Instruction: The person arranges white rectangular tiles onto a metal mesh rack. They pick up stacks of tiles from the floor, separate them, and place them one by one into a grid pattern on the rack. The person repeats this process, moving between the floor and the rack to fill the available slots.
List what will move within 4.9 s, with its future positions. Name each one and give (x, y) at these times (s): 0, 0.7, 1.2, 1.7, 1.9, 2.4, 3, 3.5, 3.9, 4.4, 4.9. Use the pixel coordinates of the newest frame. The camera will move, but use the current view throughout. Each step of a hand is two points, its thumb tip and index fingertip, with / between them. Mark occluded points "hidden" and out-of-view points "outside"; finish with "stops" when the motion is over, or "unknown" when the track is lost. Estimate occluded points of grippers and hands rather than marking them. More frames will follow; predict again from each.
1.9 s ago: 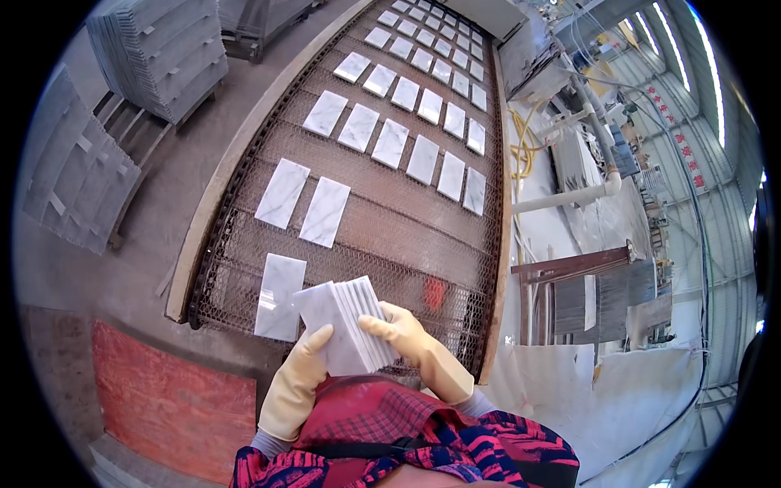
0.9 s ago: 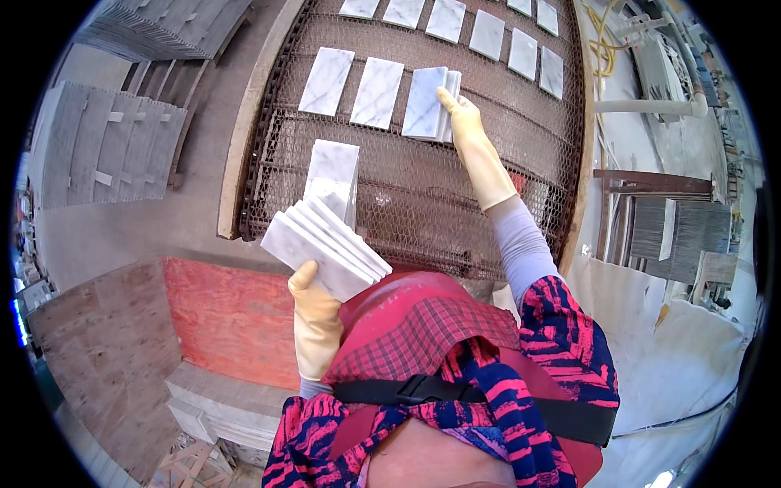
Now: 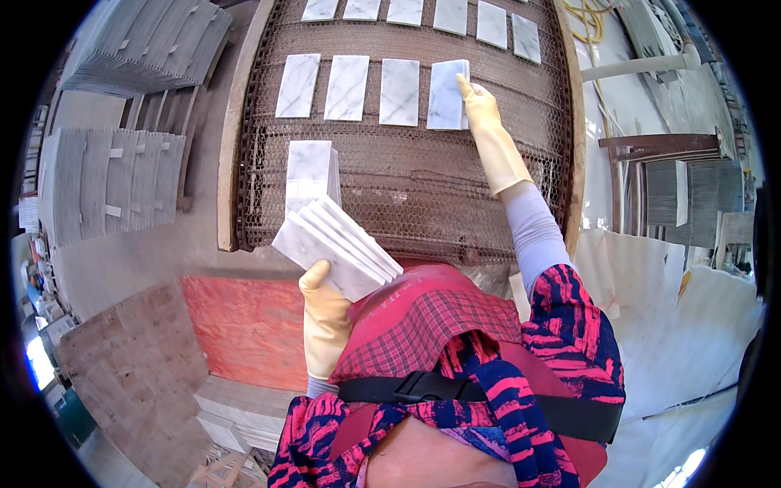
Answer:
fanned stack of white marble tiles: (336, 248) (344, 251) (386, 228) (387, 235) (386, 239) (412, 234) (449, 217) (469, 226) (488, 218) (473, 210) (472, 205)
small bunch of white marble tiles: (448, 94) (490, 106) (497, 106) stops
white marble tile: hidden hidden hidden hidden hidden hidden hidden (422, 214) (423, 198) stops
left hand: (311, 262)/(347, 228) (321, 268)/(351, 231) (372, 237)/(392, 206) (379, 234)/(390, 209) (377, 240)/(387, 211) (414, 243)/(427, 205) (423, 221)/(433, 206) (406, 210)/(415, 203) (410, 190)/(405, 185) (411, 188)/(404, 182) (403, 196)/(401, 185)
right hand: (454, 78)/(457, 87) (503, 94)/(510, 98) (414, 224)/(398, 231) (537, 111)/(535, 117) (537, 111)/(541, 113) (427, 244)/(409, 234) (463, 224)/(447, 214) (473, 226)/(462, 221) (493, 218)/(483, 218) (476, 209)/(467, 211) (481, 204)/(479, 208)

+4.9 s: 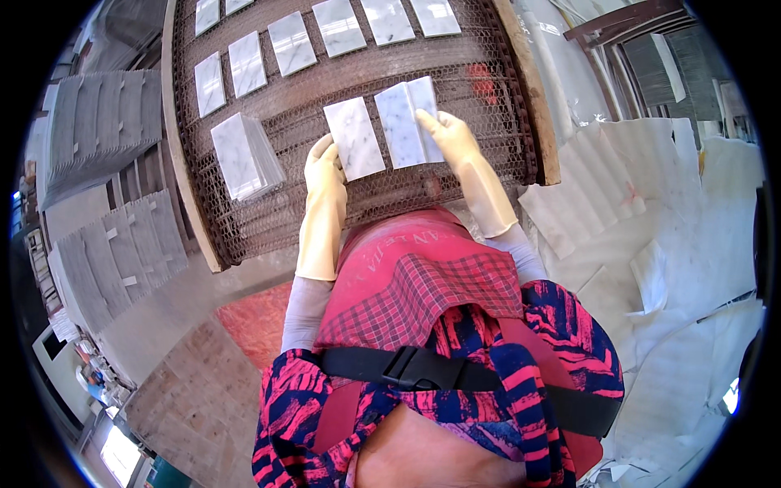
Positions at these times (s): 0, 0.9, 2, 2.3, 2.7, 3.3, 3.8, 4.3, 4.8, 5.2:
white marble tile: (354, 138) (353, 137) (353, 137) (353, 137) (348, 132) (348, 122) stops
white marble tile: (397, 127) (404, 123) (402, 120) (417, 111) (411, 114) (405, 112) (406, 106) (400, 111) stops
small stack of white marble tiles: hidden hidden hidden hidden hidden hidden hidden (241, 142) (288, 152) (386, 174)
left hand: (336, 142)/(335, 135) (325, 165)/(322, 153) (324, 179)/(324, 167) (342, 173)/(331, 157) (377, 139)/(351, 115) (375, 127)/(345, 103) (376, 125)/(348, 101) (263, 144)/(219, 128) (316, 169)/(264, 133) (388, 194)/(369, 148)
right hand: (415, 115)/(422, 123) (436, 118)/(461, 90) (384, 127)/(396, 85) (398, 114)/(408, 75) (449, 116)/(466, 90) (386, 128)/(402, 89) (391, 126)/(401, 86) (406, 132)/(417, 100) (357, 182)/(356, 152) (386, 179)/(381, 169)

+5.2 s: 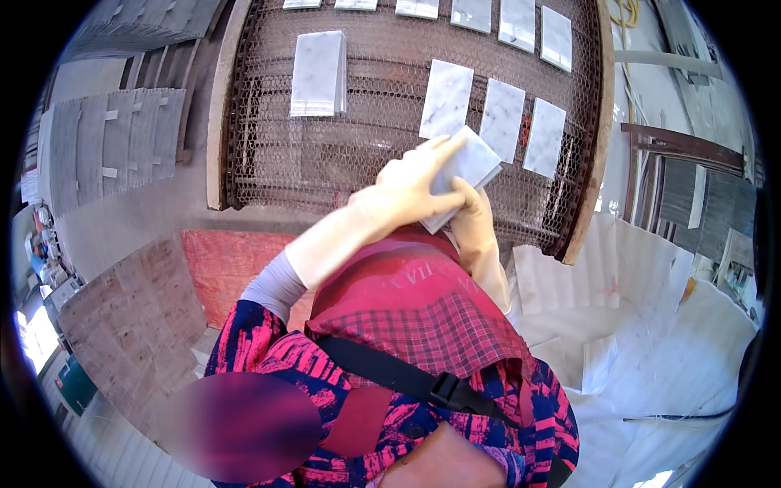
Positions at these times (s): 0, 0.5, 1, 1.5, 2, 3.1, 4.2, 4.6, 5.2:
small stack of white marble tiles: (458, 174) (494, 218) (491, 212) (491, 211) (493, 210) stops
white marble tile: hidden (323, 68) (379, 62) (397, 87) stops
white marble tile: hidden hidden (326, 74) (326, 74) (326, 74) (356, 164) (352, 179) stops
white marble tile: hidden hidden hidden hidden hidden (324, 68) (332, 67) (345, 77) (346, 82)
left hand: (455, 196)/(456, 140) (341, 75)/(306, 43) (397, 77)/(363, 32) (417, 97)/(394, 62) (423, 100)/(403, 61) (362, 184)/(351, 124) (356, 78)/(327, 37) (368, 86)/(345, 49) (316, 80)/(296, 52)
right hand: (457, 180)/(447, 166) (488, 222)/(502, 211) (487, 211)/(504, 201) (486, 211)/(504, 200) (488, 208)/(504, 197) (492, 205)/(505, 196) stops

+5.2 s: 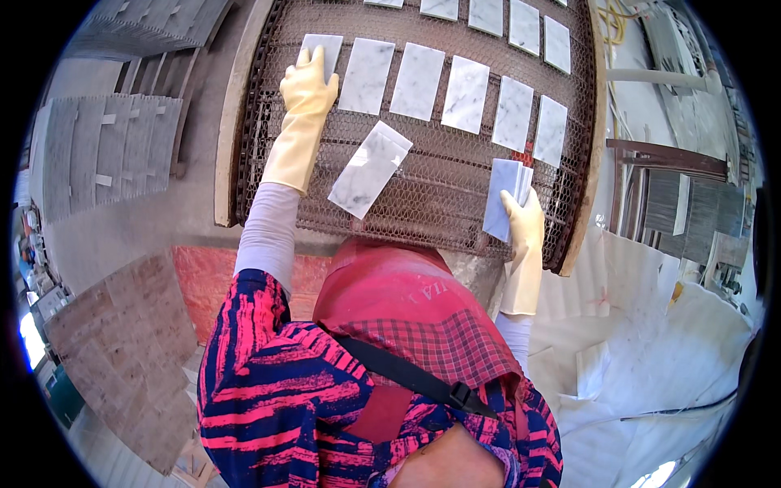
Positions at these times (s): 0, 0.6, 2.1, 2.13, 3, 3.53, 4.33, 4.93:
small stack of white marble tiles: (506, 200) (506, 198) (504, 198) (503, 198) (409, 206) (457, 214) (494, 219) (482, 208)
white marble tile: (370, 170) (372, 161) (348, 194) (348, 194) (354, 192) (344, 191) stops
left hand: (333, 77)/(316, 48) (383, 179)/(379, 138) (369, 192)/(349, 159) (369, 192)/(349, 159) (370, 188)/(355, 159) (407, 223)/(403, 191) (406, 224)/(407, 195) (406, 227)/(406, 199)
right hand: (504, 193)/(514, 186) (504, 187)/(511, 181) (512, 177)/(513, 170) (512, 177)/(513, 170) (415, 188)/(414, 184) (462, 191)/(460, 189) (500, 197)/(501, 193) (519, 197)/(520, 188)

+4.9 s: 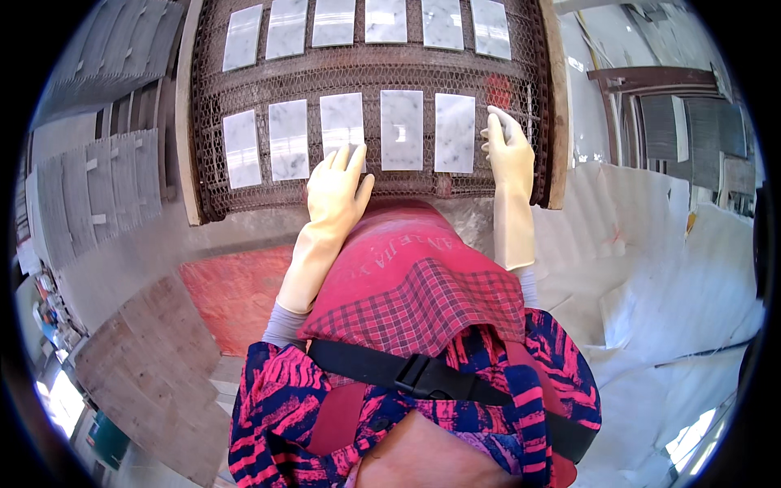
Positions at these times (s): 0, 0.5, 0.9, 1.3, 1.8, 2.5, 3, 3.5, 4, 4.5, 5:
left hand: (369, 178)/(362, 146) (364, 240)/(347, 216) (371, 229)/(357, 221) (373, 303)/(360, 305) (492, 365)/(491, 370) (452, 429)/(451, 429) (450, 447)/(449, 446) (435, 463)/(433, 462) (401, 470)/(399, 469) (333, 470)/(327, 468) (277, 448)/(271, 445)
right hand: (490, 118)/(491, 110) (372, 200)/(357, 187) (357, 209)/(344, 201) (340, 259)/(327, 254) (412, 393)/(405, 393) (409, 444)/(406, 441) (398, 452)/(393, 448) (388, 474)/(383, 470) (359, 480)/(354, 476) (327, 472)/(322, 466) (316, 465)/(314, 457)

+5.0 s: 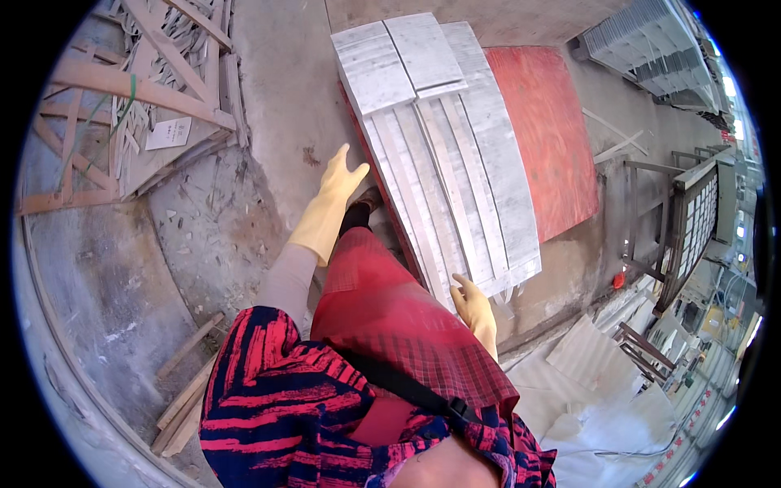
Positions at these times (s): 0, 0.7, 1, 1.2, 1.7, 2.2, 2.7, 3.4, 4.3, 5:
thick stack of grey-white tiles: (386, 95) (385, 95) (389, 99) (393, 94) (394, 104) (442, 200) (475, 211) (461, 219) (456, 233) (465, 271)
stack of grey-white tiles: hidden hidden hidden hidden (385, 66) (385, 66) (385, 66) (388, 69) (387, 76) (383, 123)
left hand: (365, 168)/(342, 146) (374, 123)/(348, 102) (374, 125)/(353, 106) (381, 123)/(372, 95) (385, 137)/(370, 114) (432, 220)/(426, 199) (443, 185)/(438, 175) (374, 95)/(371, 70) (371, 98)/(374, 67) (382, 129)/(368, 103)
right hand: (454, 287)/(458, 274) (443, 273)/(444, 267) (446, 263)/(448, 257) (447, 265)/(450, 259) (447, 261)/(449, 253) (465, 210)/(439, 209) (509, 223)/(475, 200) (492, 236)/(460, 218) (482, 248)/(445, 236) (483, 293)/(456, 267)

